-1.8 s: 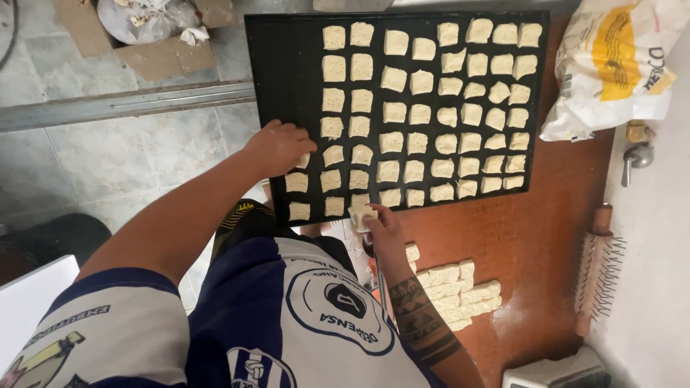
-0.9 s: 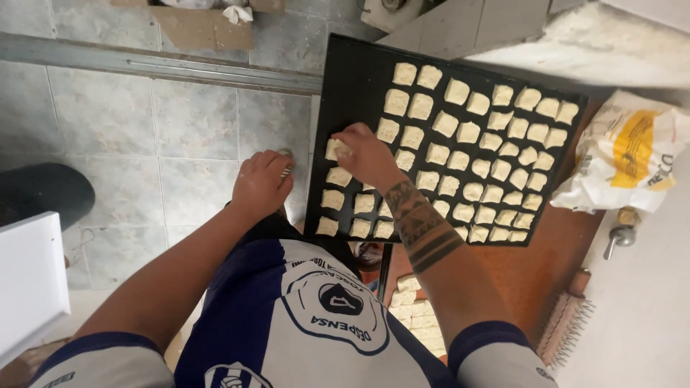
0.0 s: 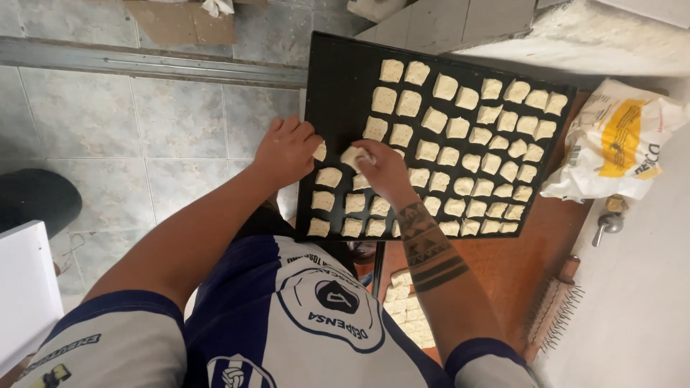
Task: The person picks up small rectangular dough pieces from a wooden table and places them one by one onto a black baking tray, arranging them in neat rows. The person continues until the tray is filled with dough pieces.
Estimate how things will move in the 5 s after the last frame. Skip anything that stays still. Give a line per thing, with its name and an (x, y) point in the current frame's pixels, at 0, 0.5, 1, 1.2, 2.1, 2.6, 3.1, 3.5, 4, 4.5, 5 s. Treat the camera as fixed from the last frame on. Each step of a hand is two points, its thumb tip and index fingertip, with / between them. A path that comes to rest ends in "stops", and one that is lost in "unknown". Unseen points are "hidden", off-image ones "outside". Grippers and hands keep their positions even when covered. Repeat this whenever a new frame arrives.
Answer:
square dough piece: (351, 156) (338, 157) (341, 146) stops
square dough piece: (363, 160) (364, 156) (365, 152) (347, 131) (347, 116) stops
square dough piece: hidden hidden hidden hidden hidden hidden (422, 304) (427, 293) (434, 296) (428, 288) (425, 288)
square dough piece: hidden hidden hidden hidden (417, 280) (406, 286) (407, 273) (419, 272) (411, 302) (406, 296) (381, 247)
square dough piece: hidden hidden hidden hidden hidden hidden (405, 312) (430, 294) (422, 297) (424, 295) (418, 297)
square dough piece: hidden hidden hidden hidden hidden hidden hidden hidden (430, 291) (428, 295) (421, 303)
left hand: (305, 147)/(313, 145) (320, 153)/(332, 145) (323, 152)/(330, 141) (317, 163)/(323, 153) (418, 251)/(425, 244) (405, 282)/(412, 273) (413, 277)/(415, 264) (422, 280)/(419, 268) (411, 306)/(414, 301) (404, 299)/(408, 294) (410, 283)/(415, 272)
right hand: (357, 160)/(352, 144) (346, 156)/(347, 152) (357, 153)/(360, 144) (350, 127)/(349, 119) (419, 297)/(422, 293) (411, 301)/(424, 287) (417, 299)/(418, 289) (426, 295)/(430, 286) (429, 293)/(429, 283) (423, 298)/(430, 289) (418, 307)/(422, 293)

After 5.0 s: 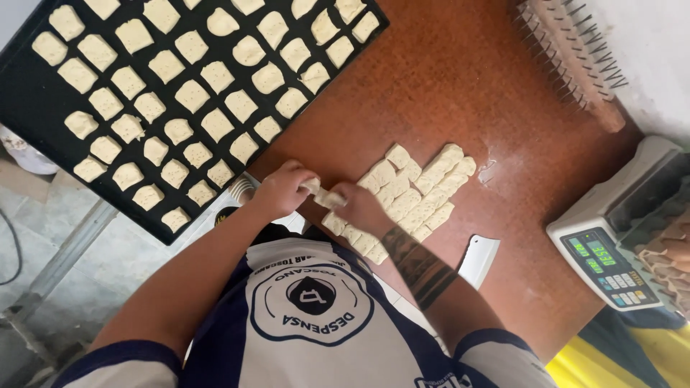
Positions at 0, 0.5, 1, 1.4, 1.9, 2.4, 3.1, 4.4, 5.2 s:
square dough piece: (310, 185) (292, 191) (59, 150) (53, 141) (46, 137) stops
square dough piece: (241, 189) (156, 170) (66, 149) (60, 136) (52, 118) (18, 110) (23, 114) stops
square dough piece: (325, 198) (320, 202) (226, 178) (173, 168) (26, 104) (34, 98) (43, 92) stops
square dough piece: (336, 200) (329, 208) (239, 183) (184, 169) (37, 93) (41, 93) (12, 65) stops
square dough piece: (453, 154) (453, 154) (453, 154) (453, 154) hidden hidden hidden (446, 155) (442, 114)
left hand: (310, 192)/(312, 177) (291, 197)/(287, 186) (57, 156)/(52, 144) (57, 150)/(43, 139) outside outside outside (143, 244)/(132, 237) (147, 257)/(142, 252)
right hand: (334, 207)/(333, 190) (320, 214)/(327, 196) (220, 194)/(233, 175) (161, 179)/(173, 162) (5, 96)/(18, 95) (29, 94)/(11, 85) outside (441, 149)/(451, 143) (435, 114)/(437, 111)

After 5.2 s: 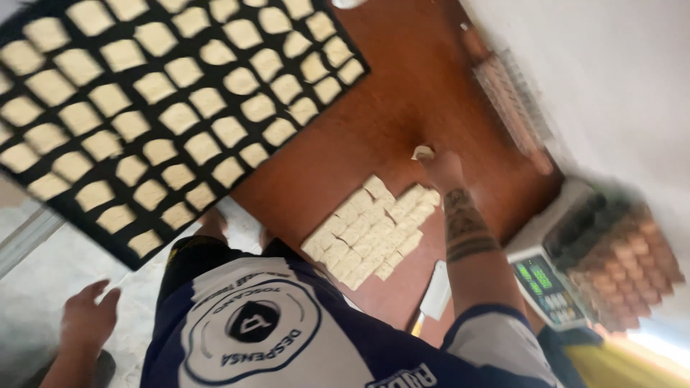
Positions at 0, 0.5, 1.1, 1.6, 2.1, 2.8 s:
black baking tray: (156, 102) (156, 102) (156, 102) (156, 102) (156, 102) (171, 64)
square dough piece: (423, 153) (193, 105) outside outside stops
left hand: (116, 286)/(108, 281) (124, 289)/(119, 284) (28, 358)/(46, 351) (23, 307)/(37, 298) outside outside
right hand: (420, 153)/(420, 151) (187, 113)/(190, 98) outside (77, 192)/(84, 183) (234, 229)/(235, 229) (197, 185)/(184, 194)

